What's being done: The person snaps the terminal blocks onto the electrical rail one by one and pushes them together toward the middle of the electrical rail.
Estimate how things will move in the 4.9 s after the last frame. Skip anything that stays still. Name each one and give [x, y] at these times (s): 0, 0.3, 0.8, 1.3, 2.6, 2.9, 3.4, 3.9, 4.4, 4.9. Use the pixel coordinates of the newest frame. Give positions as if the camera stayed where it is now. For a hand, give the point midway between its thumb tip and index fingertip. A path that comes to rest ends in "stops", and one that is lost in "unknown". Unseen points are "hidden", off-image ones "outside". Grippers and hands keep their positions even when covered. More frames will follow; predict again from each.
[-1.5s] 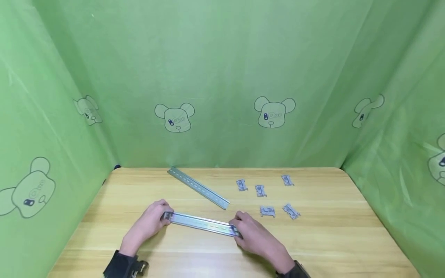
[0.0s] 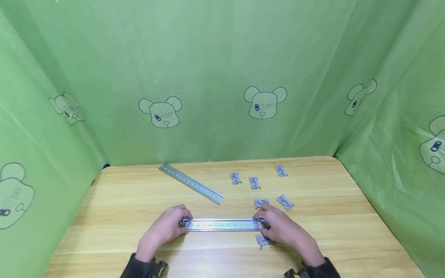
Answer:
gray terminal block: [263, 241] [263, 241] [263, 241] [260, 242] [275, 217] [272, 217] [269, 219] [268, 220] [264, 221] [245, 222]
right hand: [267, 223] [267, 224] [265, 221] [270, 234] [283, 215] [281, 216] [278, 218] [278, 219] [274, 220] [255, 220]

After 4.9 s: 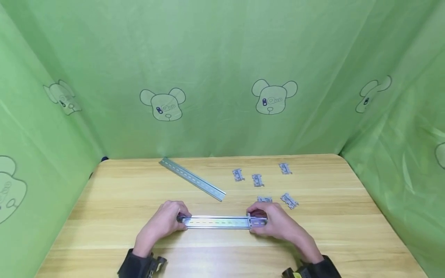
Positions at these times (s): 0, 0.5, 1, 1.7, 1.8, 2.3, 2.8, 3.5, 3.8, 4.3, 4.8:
gray terminal block: [249, 221] [230, 221] [217, 221] [212, 220] stops
gray terminal block: [264, 200] [264, 200] [264, 200] [264, 200] [264, 200] [264, 200] [266, 200] [265, 201] [268, 198] [273, 202] [274, 216]
right hand: [259, 220] [240, 220] [226, 219] [222, 218] [222, 217] [268, 191] [272, 198] [274, 202] [275, 195] [282, 197] [285, 215]

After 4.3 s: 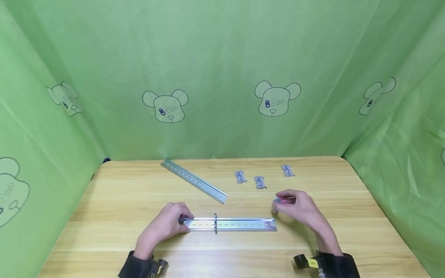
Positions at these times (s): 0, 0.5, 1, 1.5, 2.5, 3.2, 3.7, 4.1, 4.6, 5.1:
gray terminal block: [276, 205] [277, 219] [277, 222] [276, 223] [235, 222] [223, 223] stops
right hand: [284, 199] [288, 217] [287, 222] [285, 222] [245, 221] [232, 220] [231, 219] [258, 204] [294, 201] [296, 201]

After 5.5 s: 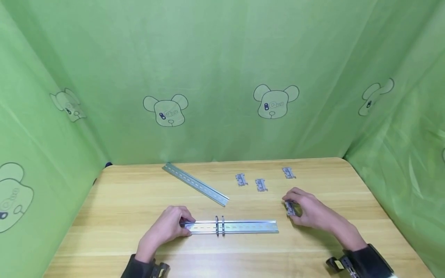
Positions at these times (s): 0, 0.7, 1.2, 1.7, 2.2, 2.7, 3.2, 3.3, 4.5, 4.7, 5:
gray terminal block: [289, 208] [281, 222] [279, 225] [277, 224] [261, 225] [238, 225] [224, 225] [222, 225] [228, 224] stops
right hand: [296, 207] [290, 221] [289, 224] [288, 224] [270, 224] [248, 225] [233, 224] [232, 224] [233, 224] [235, 224] [260, 224]

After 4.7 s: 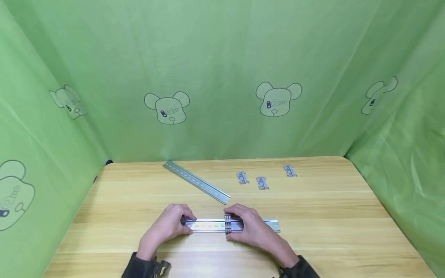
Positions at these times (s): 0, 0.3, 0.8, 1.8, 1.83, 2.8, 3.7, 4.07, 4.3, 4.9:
slotted metal DIN rail: [230, 225] [229, 226] [214, 226] [190, 216] stops
slotted metal DIN rail: [197, 182] [197, 182] [197, 182] [197, 182] [197, 182] [200, 185] [204, 186] [212, 210] [220, 232] [232, 250]
gray terminal block: [225, 223] [225, 225] [211, 224] [186, 214] stops
gray terminal block: [227, 223] [227, 225] [213, 224] [189, 214] stops
gray terminal block: [229, 223] [229, 225] [215, 224] [191, 214] stops
left hand: [206, 224] [205, 224] [192, 222] [169, 214] [170, 214] [183, 170] [182, 176] [185, 207] [193, 231] [204, 250]
right hand: [237, 222] [262, 223] [263, 225] [237, 215] [237, 215] [231, 195] [245, 194] [264, 213] [273, 231] [280, 247]

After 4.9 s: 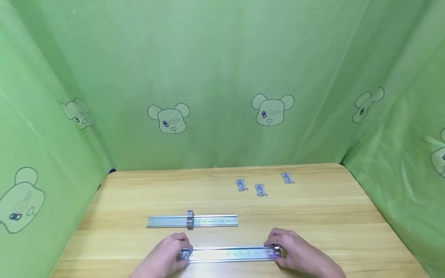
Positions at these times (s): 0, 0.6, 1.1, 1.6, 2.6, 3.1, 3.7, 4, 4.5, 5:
gray terminal block: [261, 190] [261, 190] [260, 190] [262, 193] [279, 236] [281, 245] [281, 247] [281, 248] [274, 248] [254, 248]
right hand: [278, 251] [276, 212] [268, 190] [269, 194] [288, 234] [291, 245] [292, 246] [292, 247] [284, 247] [264, 247]

